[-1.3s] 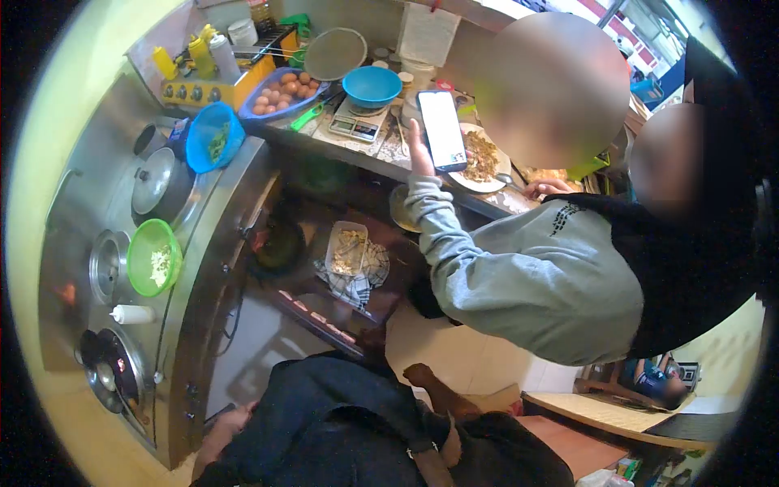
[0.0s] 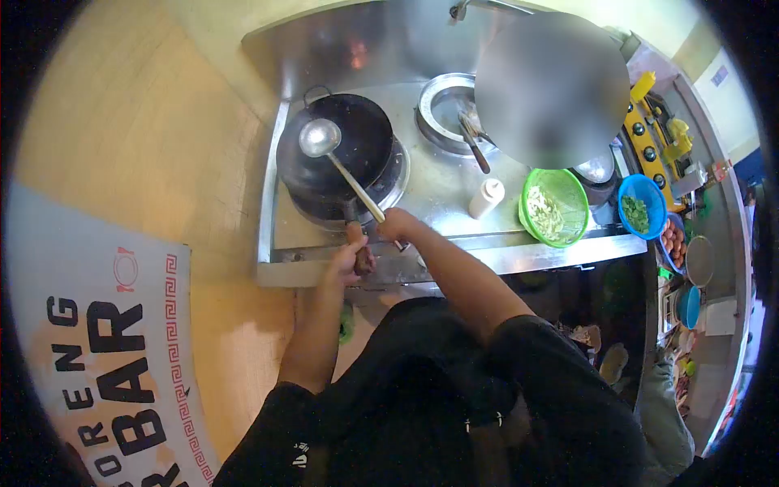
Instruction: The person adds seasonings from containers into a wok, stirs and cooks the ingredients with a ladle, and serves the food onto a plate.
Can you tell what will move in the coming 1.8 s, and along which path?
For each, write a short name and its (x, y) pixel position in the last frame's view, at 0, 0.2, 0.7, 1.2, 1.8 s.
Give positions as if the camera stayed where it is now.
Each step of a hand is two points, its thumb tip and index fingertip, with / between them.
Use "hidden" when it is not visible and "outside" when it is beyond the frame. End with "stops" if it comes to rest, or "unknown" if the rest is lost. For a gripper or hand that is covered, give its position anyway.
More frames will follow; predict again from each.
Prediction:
long-handled metal ladle: (348, 177) (360, 158) (624, 115) (612, 121) (615, 122)
left hand: (366, 236)/(366, 243) (361, 237)/(358, 250) (334, 247)/(347, 251) (336, 347)/(348, 355) (316, 322)/(325, 316)
right hand: (378, 223)/(389, 213) (405, 212)/(404, 210) (627, 163)/(627, 151) (617, 155)/(614, 149) (616, 149)/(616, 151)

